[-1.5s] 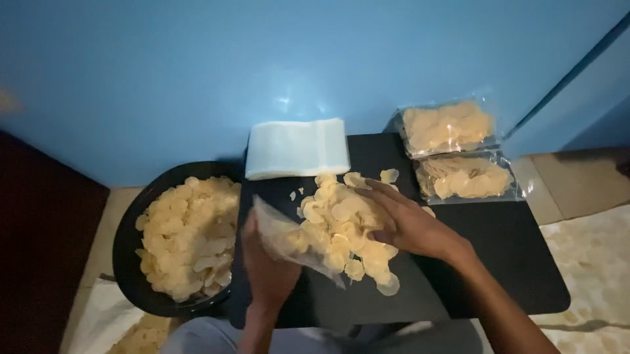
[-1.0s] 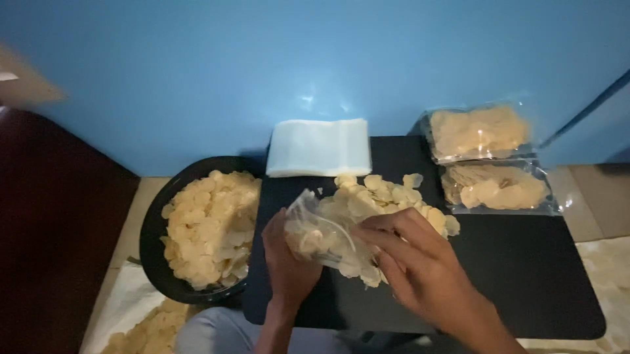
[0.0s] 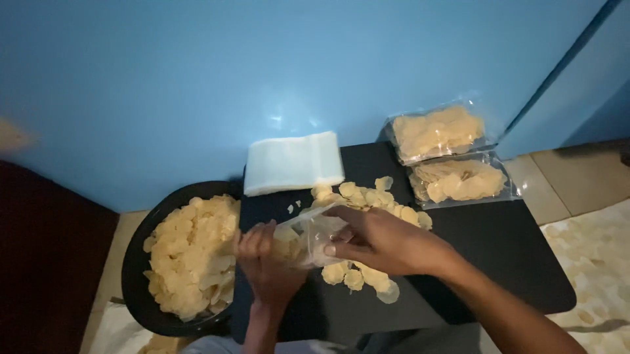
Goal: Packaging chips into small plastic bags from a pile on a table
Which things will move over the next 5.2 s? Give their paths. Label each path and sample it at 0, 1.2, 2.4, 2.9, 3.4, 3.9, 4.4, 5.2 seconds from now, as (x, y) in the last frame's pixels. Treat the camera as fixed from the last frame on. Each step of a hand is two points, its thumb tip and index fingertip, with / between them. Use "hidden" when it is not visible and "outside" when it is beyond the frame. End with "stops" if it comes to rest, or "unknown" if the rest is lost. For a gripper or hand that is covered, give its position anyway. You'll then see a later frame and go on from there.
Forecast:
clear zip bag partly filled with chips: (300, 241) (283, 242) (274, 223) (279, 224) (299, 225) (299, 225) (307, 230) (309, 225)
left hand: (311, 247)/(271, 225) (294, 241)/(253, 228) (286, 233)/(240, 225) (299, 236)/(269, 213) (299, 242)/(275, 222) (305, 244)/(274, 223) (306, 251)/(287, 226) (307, 247)/(283, 224)
right hand: (328, 250)/(320, 216) (389, 210)/(380, 197) (304, 217)/(293, 201) (294, 223)/(288, 218) (415, 230)/(411, 207) (408, 234)/(407, 211) (407, 208)/(404, 198) (434, 234)/(429, 218)

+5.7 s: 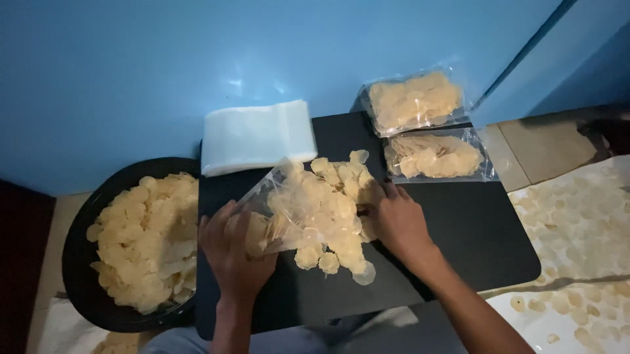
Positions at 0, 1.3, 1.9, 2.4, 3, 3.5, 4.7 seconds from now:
clear zip bag partly filled with chips: (276, 211) (269, 212) (277, 215) (284, 217) (288, 216) (257, 208) (261, 210)
left hand: (278, 234)/(249, 212) (276, 235)/(236, 208) (284, 242)/(246, 209) (288, 246)/(251, 210) (292, 240)/(254, 205) (271, 229)/(220, 206) (270, 230)/(221, 210)
right hand: (372, 211)/(373, 187) (297, 193)/(296, 185) (298, 215)/(277, 216) (299, 231)/(289, 230) (310, 225)/(307, 233) (353, 179)/(325, 171) (353, 195)/(357, 190)

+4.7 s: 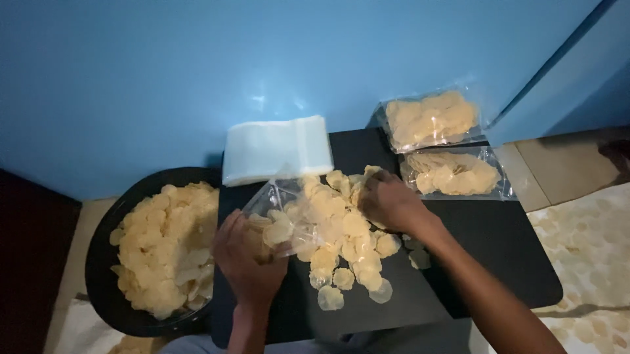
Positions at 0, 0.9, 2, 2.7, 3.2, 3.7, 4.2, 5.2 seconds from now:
clear zip bag partly filled with chips: (281, 219) (286, 216) (282, 223) (284, 215) (248, 218) (226, 212) (347, 213) (329, 214)
small handful of chips: (368, 187) (339, 192) (286, 224) hidden hidden hidden hidden hidden
left hand: (288, 239)/(243, 218) (291, 240)/(252, 215) (308, 249)/(246, 214) (308, 248)/(252, 212) (287, 246)/(233, 217) (285, 233)/(236, 214) (352, 262)/(289, 218) (301, 251)/(291, 225)
right hand: (369, 208)/(373, 203) (331, 208)/(331, 185) (304, 231)/(302, 246) (296, 229)/(293, 229) (381, 201)/(380, 181) (400, 246)/(408, 220) (323, 259)/(344, 203) (375, 243)/(372, 262)

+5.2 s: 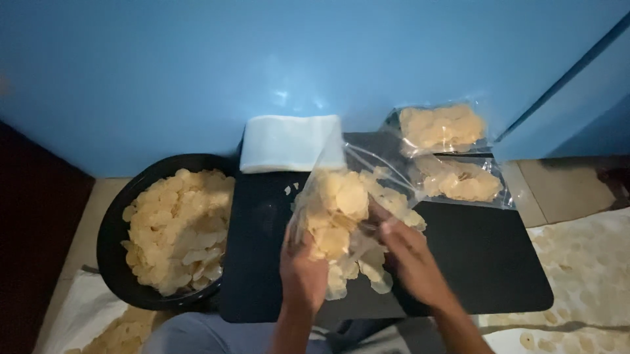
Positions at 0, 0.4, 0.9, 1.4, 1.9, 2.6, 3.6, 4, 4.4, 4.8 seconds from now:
clear zip bag partly filled with chips: (345, 202) (361, 205) (350, 214) (350, 232) (356, 245) (363, 247) (366, 253) (362, 258) (365, 266) (368, 265)
left hand: (314, 233)/(306, 210) (310, 233)/(306, 208) (292, 233)/(289, 219) (290, 237)/(292, 223) (305, 237)/(300, 218) (310, 234)/(310, 215) (320, 239)/(308, 216) (317, 237)/(309, 215) (319, 239)/(315, 218) (320, 242)/(318, 229)
right hand: (386, 229)/(381, 247) (444, 166)/(405, 167) (410, 181)/(394, 174) (387, 234)/(364, 237) (369, 261)/(356, 242) (420, 256)/(399, 245) (396, 259)/(377, 247) (395, 261)/(385, 259) (395, 291)/(368, 254) (398, 293)/(371, 241)

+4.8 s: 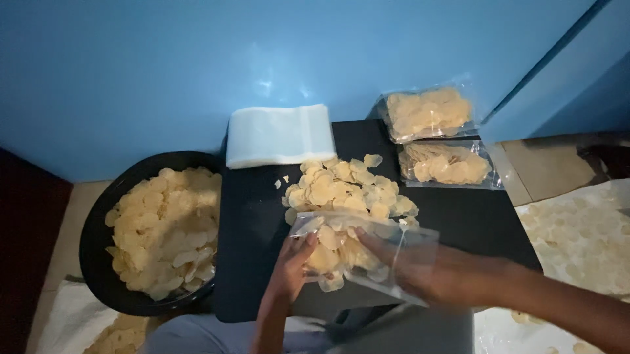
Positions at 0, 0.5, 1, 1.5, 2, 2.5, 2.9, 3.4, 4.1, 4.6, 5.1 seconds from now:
clear zip bag partly filled with chips: (362, 256) (367, 261) (340, 231) (339, 234) (301, 220) (307, 219) (299, 212) (308, 215) stops
handful of chips: hidden hidden hidden hidden hidden hidden hidden hidden (389, 184) (382, 178) (352, 211)
left hand: (313, 236)/(310, 222) (315, 239)/(314, 231) (307, 259)/(277, 226) (293, 258)/(281, 222) (243, 233)/(264, 215) (285, 247)/(249, 225) (255, 235)/(255, 216) (262, 242)/(256, 221) (280, 242)/(256, 216) (265, 241)/(255, 221) (259, 239)/(263, 220)
right hand: (395, 282)/(364, 231) (400, 295)/(358, 236) (420, 268)/(372, 246) (385, 265)/(388, 270) (383, 233)/(373, 216) (373, 237)/(361, 211) (365, 222)/(358, 194) (353, 218)/(352, 184) (388, 186)/(385, 172) (381, 179)/(383, 162) (368, 193)/(349, 198)

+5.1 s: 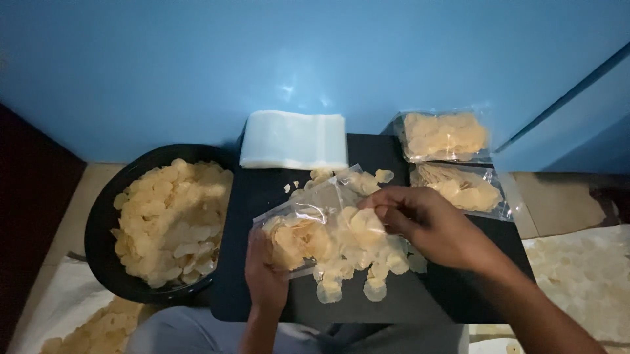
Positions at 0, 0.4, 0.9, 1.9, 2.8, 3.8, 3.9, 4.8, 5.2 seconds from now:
clear zip bag partly filled with chips: (315, 224) (314, 227) (326, 230) (330, 223) (327, 214) (333, 233) (336, 237) (313, 204) (311, 203)
handful of chips: (361, 226) (343, 239) (346, 248) (352, 240) hidden hidden hidden hidden hidden
left hand: (264, 241)/(270, 224) (268, 242)/(275, 233) (275, 235)/(285, 224) (281, 231)/(282, 214) (284, 230)/(291, 209) (327, 258)/(290, 217) (331, 259)/(293, 218) (291, 236)/(260, 203) (292, 236)/(257, 203)
right hand: (380, 211)/(359, 213) (357, 242)/(335, 235) (364, 241)/(343, 240) (366, 231)/(345, 235) (369, 216)/(355, 226) (378, 293)/(331, 240) (377, 304)/(326, 236) (386, 219)/(385, 191) (415, 228)/(400, 212)

